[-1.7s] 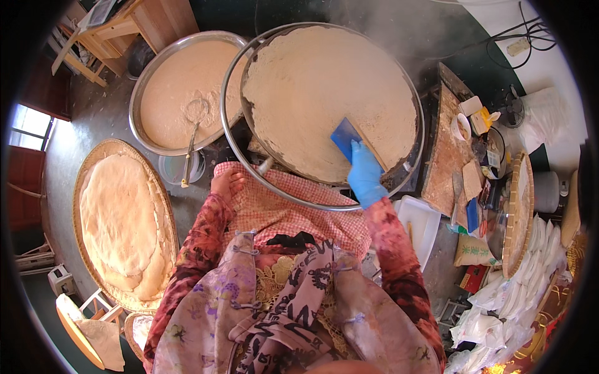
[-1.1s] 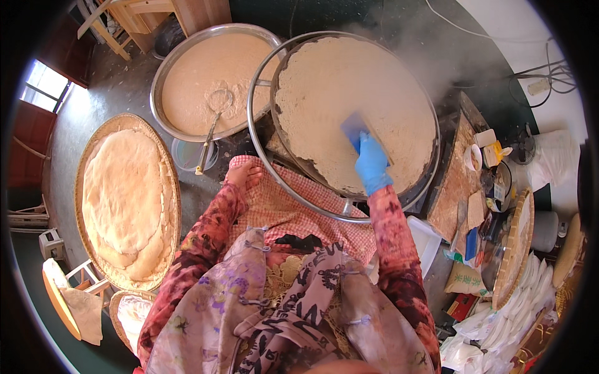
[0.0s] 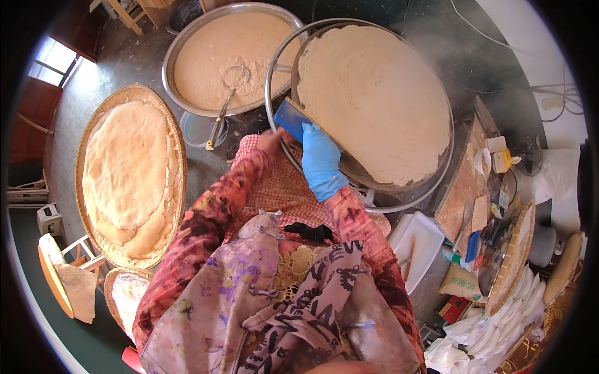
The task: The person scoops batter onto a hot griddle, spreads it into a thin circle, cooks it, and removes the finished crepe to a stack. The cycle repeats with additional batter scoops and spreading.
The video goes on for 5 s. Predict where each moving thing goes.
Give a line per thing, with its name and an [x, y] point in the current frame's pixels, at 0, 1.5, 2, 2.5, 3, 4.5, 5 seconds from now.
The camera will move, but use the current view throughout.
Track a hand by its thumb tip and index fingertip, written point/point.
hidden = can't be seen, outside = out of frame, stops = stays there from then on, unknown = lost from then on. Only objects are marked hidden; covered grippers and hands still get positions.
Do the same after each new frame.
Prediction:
blue plastic scraper: [294, 120] [300, 78] [304, 73] [331, 68] [354, 64] [379, 146] [420, 197]
large thin cooked crepe: [373, 105] [381, 94] [384, 93] [394, 93] [407, 96] [389, 80] [357, 98]
left hand: [286, 126]/[288, 132] [314, 175]/[315, 180] [313, 170]/[313, 174] [320, 185]/[321, 193] [313, 192]/[314, 198] [332, 98]/[336, 85] [396, 92]/[389, 86]
right hand: [308, 138]/[309, 129] [315, 90]/[314, 85] [319, 85]/[317, 79] [346, 79]/[346, 74] [363, 77]/[364, 76] [387, 168]/[392, 154] [413, 209]/[420, 196]

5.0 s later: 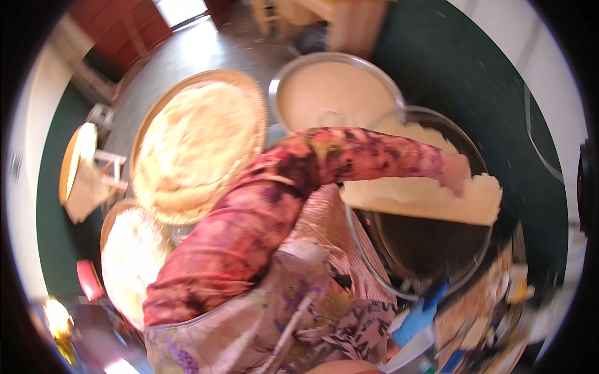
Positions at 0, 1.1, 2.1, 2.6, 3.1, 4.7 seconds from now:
blue plastic scraper: [435, 292] [418, 213] [409, 218] [396, 215] [436, 156] [457, 325]
large thin cooked crepe: [426, 187] [173, 152] [190, 162] [198, 156] [205, 136] [205, 136]
T-shaped wooden batter spreader with metal handle: [411, 337] [411, 337] [411, 337] [411, 337] [411, 337] [398, 353]
left hand: [456, 193]/[453, 187] [180, 198]/[182, 196] [187, 210]/[189, 216] [191, 201]/[187, 212] [231, 164]/[218, 158] [301, 146]/[298, 145]
right hand: [425, 299]/[435, 291] [430, 232]/[443, 228] [425, 239]/[438, 235] [402, 244]/[409, 232] [435, 173]/[435, 170] [379, 355]/[376, 357]

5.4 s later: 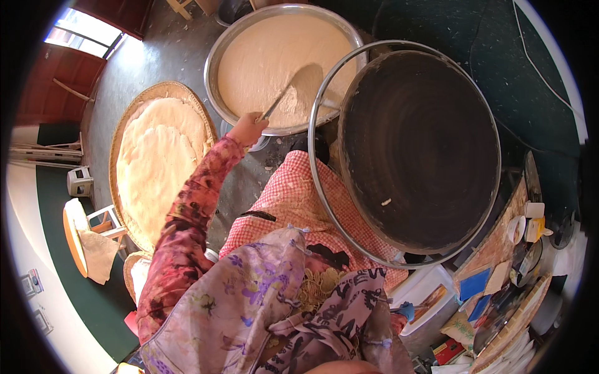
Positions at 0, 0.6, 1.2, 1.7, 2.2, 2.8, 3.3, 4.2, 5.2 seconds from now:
long-handled metal ladle: [281, 96] [300, 106] [300, 111] [284, 98] [293, 73] [363, 101] [374, 87] [267, 126] [265, 128]
T-shaped wooden batter spreader with metal handle: [423, 301] [424, 306] [423, 325] [434, 318] [467, 263] [497, 249] [457, 112] [408, 103] [391, 164]
left hand: [266, 124]/[263, 124] [294, 132]/[288, 133] [285, 123]/[294, 125] [267, 111]/[280, 111] [267, 88]/[285, 90] [324, 136]/[331, 118] [340, 109]/[361, 111] [255, 149]/[254, 146] [333, 169]/[333, 171]
right hand: [407, 301]/[405, 301] [408, 303]/[407, 303] [421, 316]/[419, 314] [428, 298]/[428, 295] [441, 254]/[444, 250] [461, 240]/[461, 235] [443, 121]/[459, 107] [414, 128]/[419, 102] [407, 197]/[413, 166]

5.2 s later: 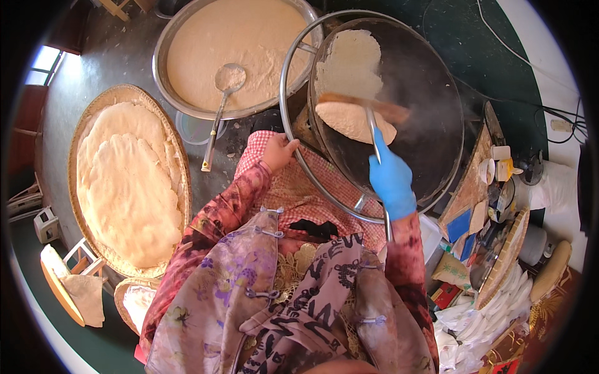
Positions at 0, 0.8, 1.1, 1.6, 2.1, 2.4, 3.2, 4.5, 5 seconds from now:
T-shaped wooden batter spreader with metal handle: [370, 120] [364, 103] [385, 128] [375, 105] [367, 96] [382, 124] [383, 139] [382, 135] [381, 119]
left hand: [297, 141]/[297, 143] [301, 153]/[300, 157] [291, 125]/[289, 132] [304, 162]/[305, 169] [288, 118]/[289, 125] [301, 159]/[302, 165] [292, 148]/[295, 152] [291, 134]/[289, 142] [302, 159]/[302, 165]
right hand: [379, 154]/[380, 123] [376, 143]/[376, 112] [385, 157]/[388, 128] [378, 144]/[381, 114] [375, 136]/[377, 104] [384, 154]/[387, 122] [386, 164]/[385, 135] [386, 157]/[384, 128] [384, 146]/[385, 116]

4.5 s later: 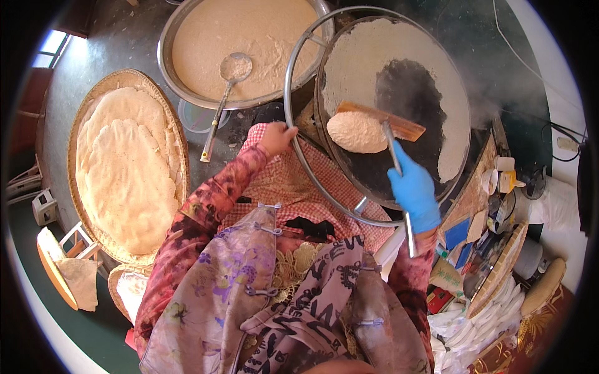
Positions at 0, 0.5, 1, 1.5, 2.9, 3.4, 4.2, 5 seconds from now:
T-shaped wooden batter spreader with metal handle: [388, 137] [389, 120] [382, 95] [372, 95] [396, 81] [407, 91] [412, 105] [406, 106]
left hand: [294, 128]/[292, 136] [304, 154]/[304, 160] [292, 114]/[293, 121] [301, 151]/[299, 154] [292, 152]/[294, 149] [280, 110]/[286, 114] [294, 151]/[296, 156] [295, 155]/[296, 162]
right hand: [391, 160]/[391, 130] [390, 148]/[393, 118] [386, 139]/[392, 105] [381, 136]/[387, 105] [432, 114]/[423, 92] [426, 124]/[424, 104] [417, 142]/[419, 123] [423, 142]/[424, 121]

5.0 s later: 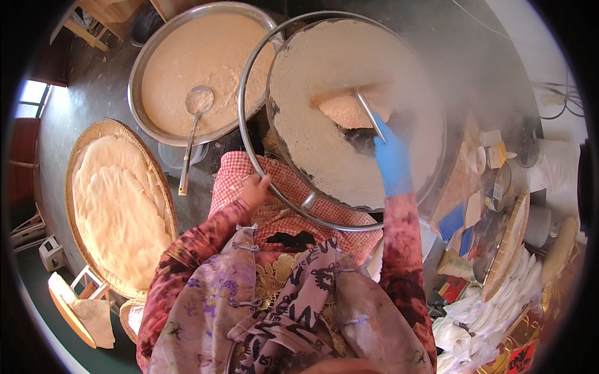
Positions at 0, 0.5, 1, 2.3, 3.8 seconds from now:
T-shaped wooden batter spreader with metal handle: [363, 105] [375, 115] [377, 120] [346, 160] [325, 146]
round rotating griddle with metal ring: [352, 118] [351, 117] [349, 119] [351, 120] [364, 127]
left hand: [268, 176]/[271, 182] [249, 147]/[254, 154] [251, 142]/[253, 148] [258, 154]/[263, 160] [333, 192]/[334, 194]
right hand: [388, 137]/[385, 116] [391, 144]/[388, 125] [387, 145]/[384, 125] [346, 207]/[354, 182] [335, 204]/[342, 185]

